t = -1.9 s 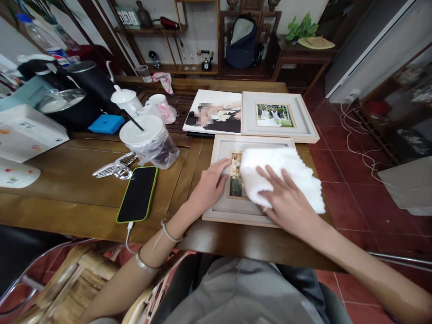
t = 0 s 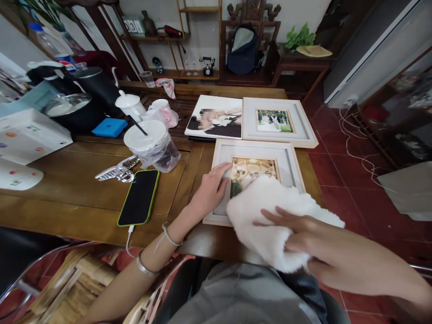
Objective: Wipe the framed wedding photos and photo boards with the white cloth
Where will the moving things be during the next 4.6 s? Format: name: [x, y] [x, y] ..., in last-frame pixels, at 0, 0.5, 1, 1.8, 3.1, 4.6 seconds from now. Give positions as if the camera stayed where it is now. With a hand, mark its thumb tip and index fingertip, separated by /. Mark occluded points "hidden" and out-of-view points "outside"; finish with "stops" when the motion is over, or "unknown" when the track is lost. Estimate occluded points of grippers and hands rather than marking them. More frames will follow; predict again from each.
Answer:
white cloth: [278, 218] [277, 155] [273, 194] [258, 146] [276, 170] [313, 197]
framed wedding photo with golden backdrop: [255, 182] [255, 182] [255, 182] [255, 182] [255, 182] [258, 195]
left hand: [227, 178]/[234, 166] [227, 179]/[233, 165] [226, 180]/[233, 165] [227, 178]/[236, 171] [229, 178]/[236, 169] [223, 183]/[219, 177]
right hand: [312, 248]/[286, 255] [277, 176]/[261, 176] [280, 222]/[258, 226] [262, 167]/[247, 169] [270, 195]/[254, 190] [315, 229]/[298, 230]

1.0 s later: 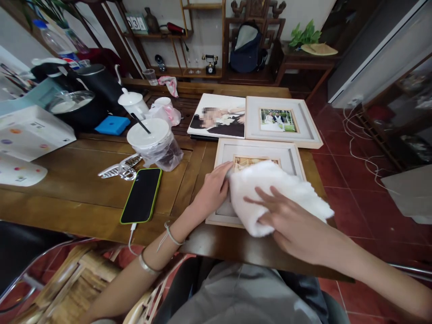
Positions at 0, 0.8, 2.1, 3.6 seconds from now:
white cloth: [275, 194] [260, 145] [279, 170] [316, 198]
framed wedding photo with golden backdrop: [259, 180] [259, 180] [259, 180] [260, 194]
left hand: [228, 179]/[235, 164] [229, 178]/[238, 171] [231, 177]/[239, 169] [225, 183]/[221, 176]
right hand: [283, 223]/[260, 226] [264, 167]/[249, 169] [273, 195]/[256, 190] [318, 230]/[301, 231]

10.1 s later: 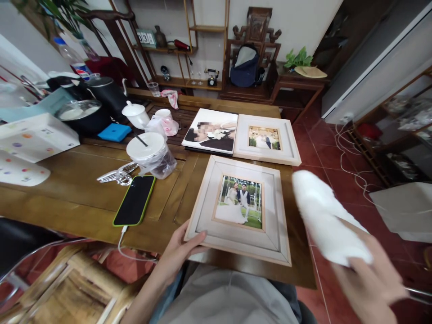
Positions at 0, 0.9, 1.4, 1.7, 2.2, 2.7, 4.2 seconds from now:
white cloth: hidden [287, 200] [282, 173] [278, 165] [275, 212] [280, 183] [272, 218]
framed wedding photo in green garden: [240, 202] [242, 197] stops
left hand: [207, 232]/[205, 219] [208, 193]/[225, 181] [211, 189]/[223, 177] [208, 190]/[223, 176] [208, 191]/[222, 175] [211, 190]/[225, 180] [218, 187]/[224, 173]

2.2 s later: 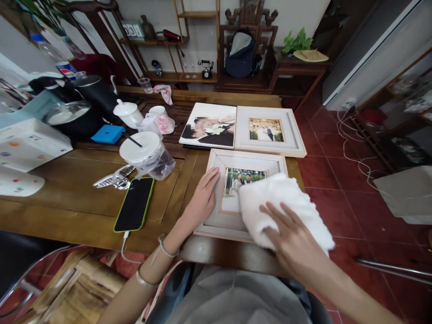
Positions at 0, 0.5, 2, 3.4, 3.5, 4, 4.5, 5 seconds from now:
white cloth: [282, 209] [286, 178] [280, 214] [278, 181] [282, 162] [273, 211] [267, 172] [266, 211]
left hand: [210, 190]/[224, 172] [214, 189]/[227, 178] [220, 185]/[226, 170] [216, 187]/[229, 174] stops
right hand: [280, 239]/[264, 230] [280, 199]/[269, 194] [283, 247]/[262, 242] [287, 205]/[263, 201] [281, 183]/[262, 178] [277, 244]/[253, 238] [270, 194]/[249, 187] [267, 245]/[244, 238]

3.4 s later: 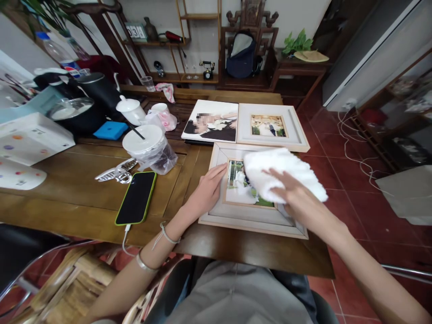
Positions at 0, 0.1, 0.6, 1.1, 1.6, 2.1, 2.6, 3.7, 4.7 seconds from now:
white cloth: [282, 175] [286, 156] [278, 204] [271, 166] [271, 205] [272, 165] [261, 193] [253, 202] [243, 149]
right hand: [291, 198]/[267, 195] [285, 177]/[265, 172] [282, 237]/[258, 231] [274, 188]/[252, 181] [272, 239]/[248, 232] [274, 188]/[251, 180] [262, 223]/[237, 216] [244, 232]/[233, 231] [249, 167]/[231, 166]

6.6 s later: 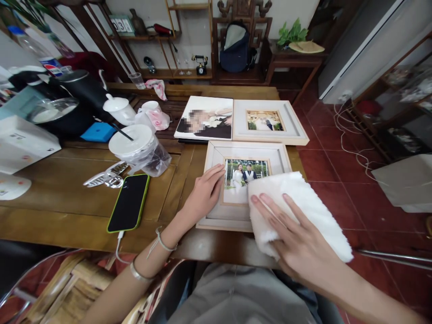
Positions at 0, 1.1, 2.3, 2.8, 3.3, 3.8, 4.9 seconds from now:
white cloth: [294, 214] [287, 203] [280, 189] [284, 176] [282, 187] [282, 178] [283, 187]
right hand: [281, 242]/[268, 248] [287, 238]/[275, 236] [272, 209]/[261, 202] [280, 201]/[265, 195] [288, 218]/[270, 217] [279, 197]/[263, 192] [281, 216]/[263, 210]

